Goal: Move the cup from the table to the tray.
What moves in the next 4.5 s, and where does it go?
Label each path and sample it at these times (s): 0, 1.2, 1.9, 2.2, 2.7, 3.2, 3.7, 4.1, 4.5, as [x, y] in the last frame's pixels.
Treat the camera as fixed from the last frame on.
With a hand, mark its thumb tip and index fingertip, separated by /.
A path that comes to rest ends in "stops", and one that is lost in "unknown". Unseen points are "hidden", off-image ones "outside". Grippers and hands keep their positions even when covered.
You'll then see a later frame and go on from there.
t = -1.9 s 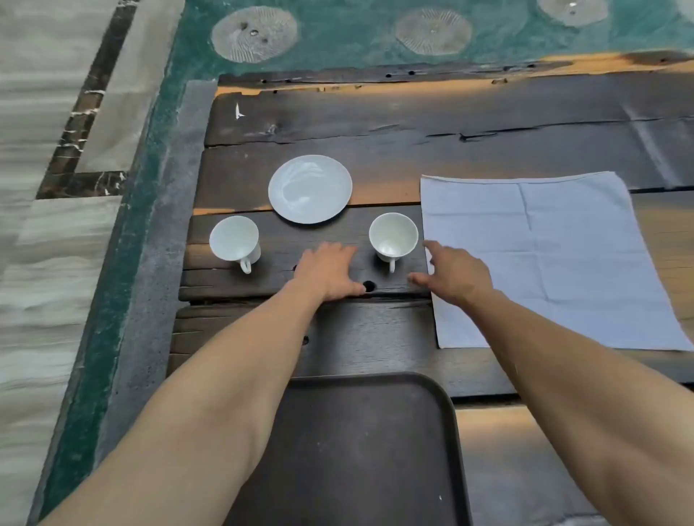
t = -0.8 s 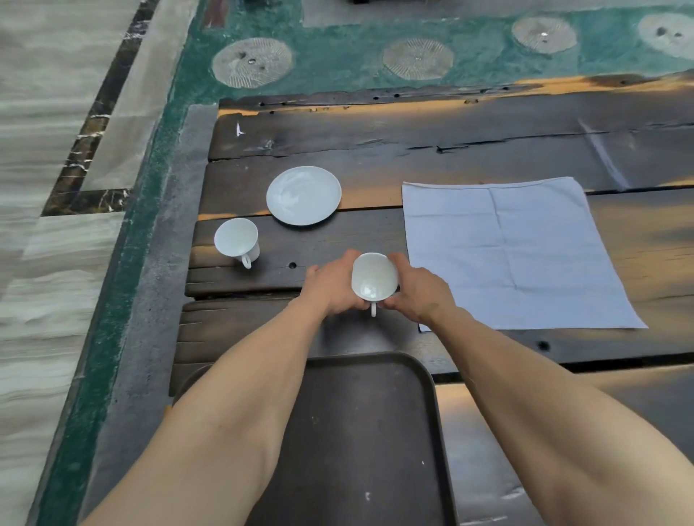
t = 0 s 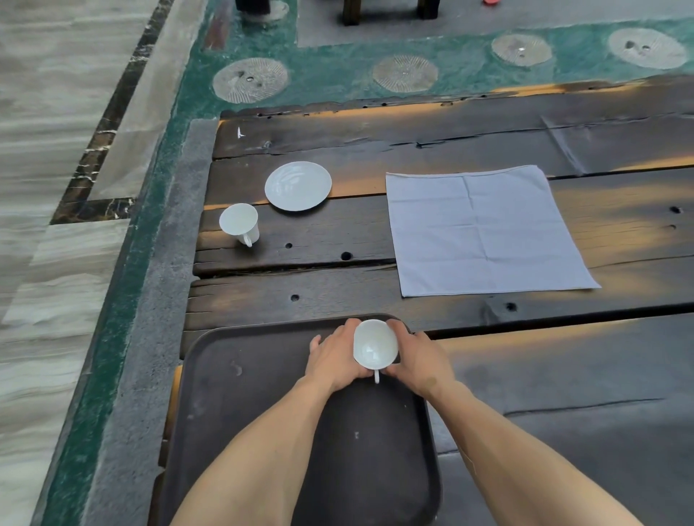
white teacup: [240, 222] [240, 222] [240, 222] [240, 222] [240, 222] [240, 222] [243, 222] [242, 234] [240, 275]
left hand: [380, 370]/[362, 331] [321, 368]/[318, 333] [231, 347]/[233, 324] [213, 337]/[218, 318] [213, 279]/[215, 267] [232, 248]/[218, 200] [240, 240]/[231, 211] [233, 247]/[234, 222] [231, 283]/[237, 259]
right hand: [381, 364]/[389, 328] [363, 352]/[378, 324] [274, 339]/[291, 325] [257, 325]/[273, 311] [259, 269]/[273, 261] [258, 242]/[258, 201] [246, 235]/[250, 208] [242, 249]/[255, 225] [233, 293]/[254, 264]

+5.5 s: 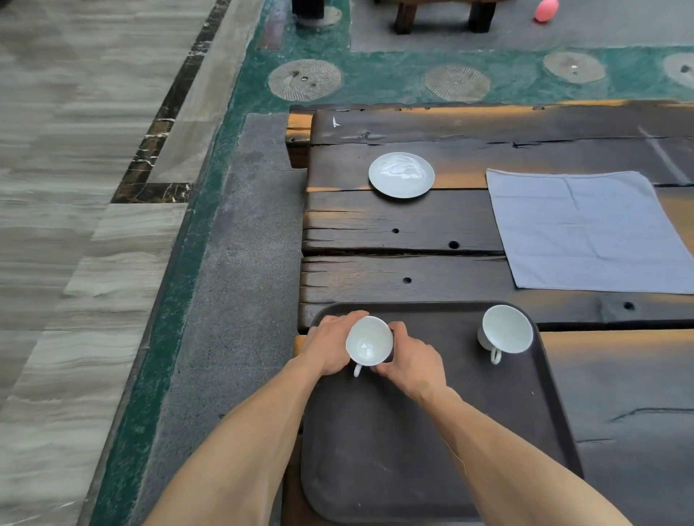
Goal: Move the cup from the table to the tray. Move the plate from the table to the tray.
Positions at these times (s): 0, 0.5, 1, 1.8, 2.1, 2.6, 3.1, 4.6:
small white plate: [401, 175] [401, 175] [401, 175] [401, 175] [401, 175] [401, 175] [401, 176] [434, 249]
left hand: [356, 344]/[366, 313] [340, 338]/[342, 323] [416, 299]/[398, 284] [423, 255]/[406, 247] [404, 228]/[391, 221] [395, 204]/[370, 167] [388, 201]/[369, 171] [413, 300]/[385, 243]
right hand: [370, 359]/[389, 334] [390, 350]/[401, 337] [464, 295]/[463, 278] [464, 247]/[464, 238] [449, 226]/[451, 217] [430, 204]/[442, 169] [417, 204]/[429, 164] [466, 294]/[472, 214]

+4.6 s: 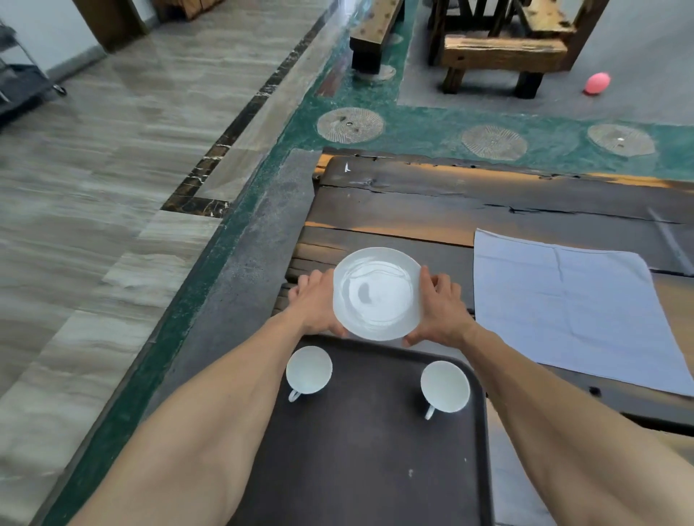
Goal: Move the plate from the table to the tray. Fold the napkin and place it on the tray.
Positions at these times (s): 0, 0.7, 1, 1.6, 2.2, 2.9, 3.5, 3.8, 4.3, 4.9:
small white plate: [377, 294] [351, 438] [333, 484] [302, 476] [296, 472] [289, 462] stops
left hand: [349, 338]/[339, 281] [318, 502]/[306, 420] outside/[289, 462] [258, 525]/[260, 447] [249, 503]/[251, 435] [267, 492]/[272, 453] outside/[410, 510] outside outside [583, 479]/[561, 459]
right hand: [400, 341]/[420, 268] [382, 513]/[399, 399] outside/[385, 443] outside/[347, 443] outside/[342, 446] [337, 511]/[349, 486] outside outside outside [663, 500]/[647, 481]

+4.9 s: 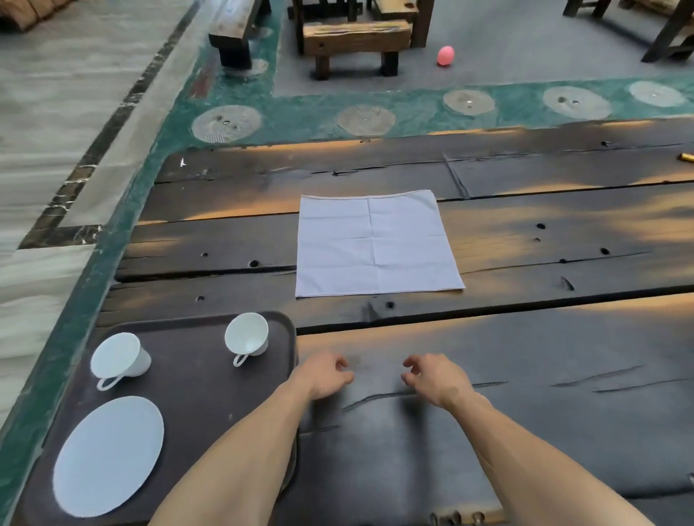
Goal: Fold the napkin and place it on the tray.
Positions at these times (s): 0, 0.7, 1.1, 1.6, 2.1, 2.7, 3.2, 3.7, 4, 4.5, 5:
white cloth napkin: [374, 244] [374, 244] [374, 244] [373, 244] [382, 255] [393, 284] [393, 275] [390, 270] [388, 272] stops
left hand: [349, 371]/[344, 363] [328, 311]/[323, 302] [316, 295]/[316, 283] [304, 288]/[309, 287] [311, 300]/[314, 301] [317, 336]/[319, 339] [312, 277]/[314, 280] [310, 238]/[314, 242] [312, 235]/[316, 238] [312, 238]/[314, 241] [314, 244]/[303, 241]
right hand: [404, 367]/[404, 358] [399, 303]/[399, 297] [433, 286]/[426, 278] [451, 283]/[442, 283] [466, 294]/[460, 293] [485, 327]/[485, 330] [476, 269]/[477, 269] [458, 234]/[455, 234] [450, 230]/[446, 230] [449, 230]/[447, 230] [445, 237]/[454, 225]

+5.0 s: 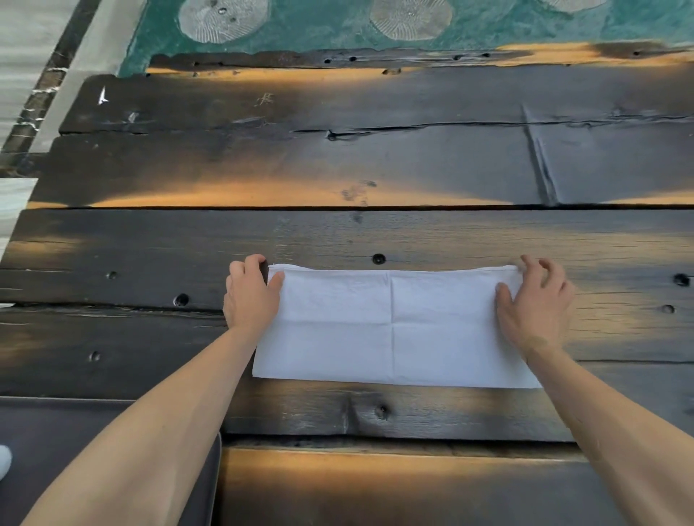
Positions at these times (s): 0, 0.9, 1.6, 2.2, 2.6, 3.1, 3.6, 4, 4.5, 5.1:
white cloth napkin: [393, 326] [393, 323] [417, 329] [465, 318] [445, 323] [451, 325] [451, 325] [451, 325] [451, 325] [455, 329]
left hand: [278, 275]/[263, 266] [278, 315]/[270, 322] [358, 295]/[349, 298] [525, 303]/[516, 311] [534, 326]/[519, 326] [483, 338]/[480, 325] [452, 324]/[441, 285] [441, 327]/[424, 285] [423, 328]/[403, 290] [396, 273]/[399, 274]
right hand: [501, 288]/[522, 266] [451, 357]/[468, 319] [514, 380]/[533, 341] [537, 394]/[549, 350] [529, 394]/[539, 353] [578, 391]/[570, 345] [466, 328]/[473, 289] [474, 329]/[486, 288] [491, 328]/[503, 291] [498, 274]/[492, 262]

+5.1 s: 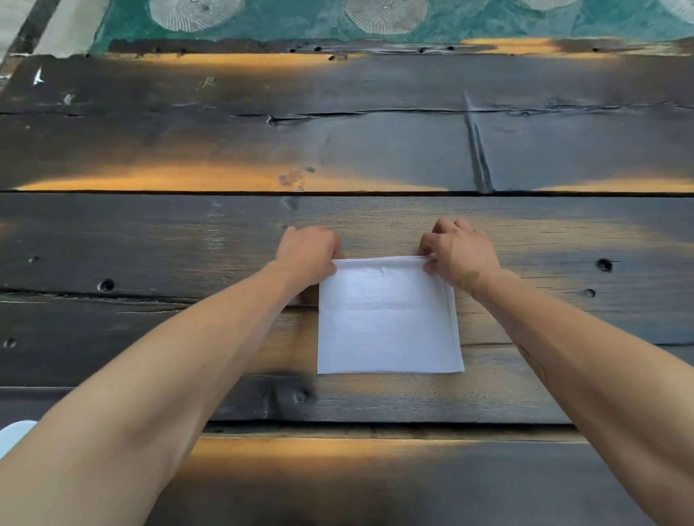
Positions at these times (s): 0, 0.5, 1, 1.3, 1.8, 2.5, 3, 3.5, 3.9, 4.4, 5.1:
white cloth napkin: [388, 314] [389, 315] [388, 338] [387, 343] [388, 343] [384, 346] [384, 346] [388, 366] [364, 429] outside outside
left hand: [326, 258]/[328, 258] [328, 264]/[333, 262] [324, 346]/[332, 339] [334, 366]/[336, 353] [344, 367]/[342, 362] [380, 341]/[372, 304] [348, 346]/[331, 306] [330, 344]/[323, 329] [273, 390]/[272, 377] outside outside
right hand: [428, 259]/[423, 248] [444, 271]/[438, 261] [443, 360]/[445, 341] [439, 378]/[448, 362] [439, 374]/[445, 367] [391, 339]/[397, 298] [412, 339]/[420, 296] [444, 356]/[453, 344] [435, 387]/[439, 385] [268, 514]/[277, 501] outside

